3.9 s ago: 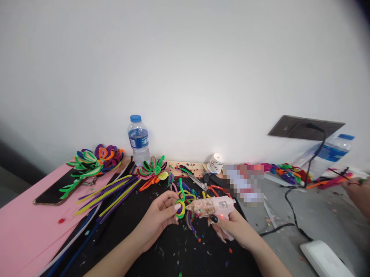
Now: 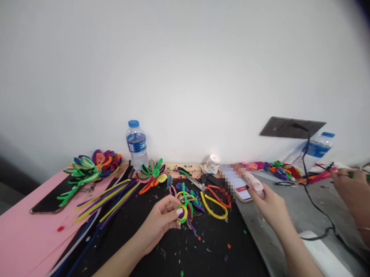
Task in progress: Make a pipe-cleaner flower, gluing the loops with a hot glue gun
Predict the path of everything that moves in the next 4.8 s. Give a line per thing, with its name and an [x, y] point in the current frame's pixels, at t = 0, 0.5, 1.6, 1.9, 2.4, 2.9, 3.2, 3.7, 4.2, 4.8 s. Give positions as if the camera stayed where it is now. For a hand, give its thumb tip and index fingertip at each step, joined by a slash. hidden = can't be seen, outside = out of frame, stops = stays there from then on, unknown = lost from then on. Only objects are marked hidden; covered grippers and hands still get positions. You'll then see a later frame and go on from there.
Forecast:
pink hot glue gun: [252, 182] [268, 191] [270, 197] stops
green, yellow and purple pipe-cleaner loop: [182, 212] [185, 219] [180, 206] [177, 202] [176, 200] [177, 200] [177, 200] [177, 201] [181, 207] [186, 219]
left hand: [183, 209]/[180, 208] [187, 217]/[183, 215] [179, 204]/[178, 203] [176, 201]/[175, 199] [175, 200]/[173, 197] [176, 199]/[174, 196] [176, 200]/[174, 197] [176, 201]/[175, 197] [181, 206]/[175, 206] [188, 219]/[182, 209]
right hand: [250, 189]/[251, 189] [257, 188]/[255, 185] [197, 195]/[198, 198] [193, 199]/[195, 205] [189, 203]/[192, 209] [187, 205]/[191, 213] [188, 206]/[191, 212] [192, 202]/[196, 208] [195, 198]/[198, 206] [195, 197]/[198, 205]

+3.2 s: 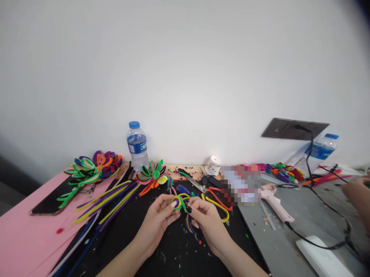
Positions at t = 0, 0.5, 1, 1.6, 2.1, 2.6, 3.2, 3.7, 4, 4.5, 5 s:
green, yellow and purple pipe-cleaner loop: [177, 202] [177, 203] [182, 210] [186, 222] [186, 221] [183, 214] [180, 210] [179, 208] stops
left hand: [177, 203]/[175, 200] [176, 203]/[175, 200] [181, 209]/[176, 209] [188, 222]/[182, 212] [188, 219]/[183, 210] [184, 212]/[181, 206] [181, 207]/[180, 204] [180, 206]/[179, 203] stops
right hand: [188, 208]/[192, 215] [193, 204]/[196, 211] [196, 201]/[199, 209] [195, 200]/[199, 208] [194, 202]/[199, 211] [194, 202]/[199, 211] [192, 204]/[196, 211] [191, 205]/[194, 210] [189, 205]/[194, 212] [191, 208]/[194, 215] [191, 205]/[195, 215]

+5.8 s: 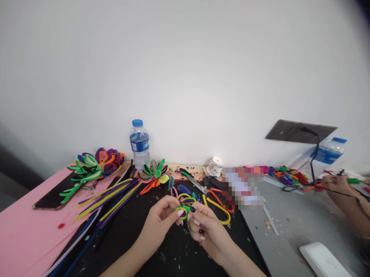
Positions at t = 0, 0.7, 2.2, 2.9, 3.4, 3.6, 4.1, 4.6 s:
right hand: [191, 210]/[195, 216] [192, 209]/[194, 215] [194, 203]/[195, 212] [193, 210]/[186, 209] [188, 211]/[189, 212] [187, 211]/[190, 210] [186, 214]/[190, 212] [185, 217]/[189, 213]

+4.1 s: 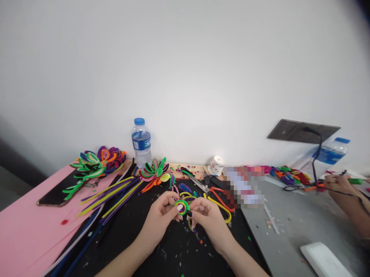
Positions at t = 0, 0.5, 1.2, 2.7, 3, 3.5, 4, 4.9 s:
green, yellow and purple pipe-cleaner loop: [182, 207] [183, 209] [184, 210] [184, 212] [184, 211] [184, 211] [184, 211] [189, 223]
left hand: [182, 204]/[180, 200] [184, 205]/[182, 204] [185, 208]/[183, 199] [187, 211]/[186, 204] [186, 210]/[185, 202] [186, 210]/[185, 206] [185, 209]/[182, 205] [192, 222]/[187, 217]
right hand: [187, 212]/[191, 210] [186, 215]/[191, 211] [188, 216]/[191, 212] [187, 219]/[191, 215] [187, 218]/[191, 213] [188, 214]/[192, 211] [193, 209]/[194, 203] [194, 205]/[198, 210]

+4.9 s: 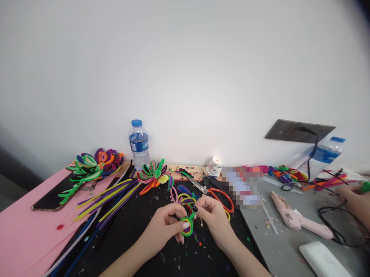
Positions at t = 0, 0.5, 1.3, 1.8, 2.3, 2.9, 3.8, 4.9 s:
pink hot glue gun: [291, 218] [291, 218] [291, 218] [291, 218] [243, 207] [215, 200] [214, 204] [213, 206]
green, yellow and purple pipe-cleaner loop: [187, 225] [186, 220] [182, 213] [179, 208] stops
left hand: [191, 224]/[186, 219] [189, 219]/[185, 213] [185, 212]/[180, 208] [180, 205]/[178, 201] [180, 205]/[177, 200] [180, 205]/[178, 201] [182, 208]/[180, 203] [180, 206]/[177, 201]
right hand: [192, 207]/[197, 212] [194, 205]/[198, 210] [258, 189]/[253, 178] unknown

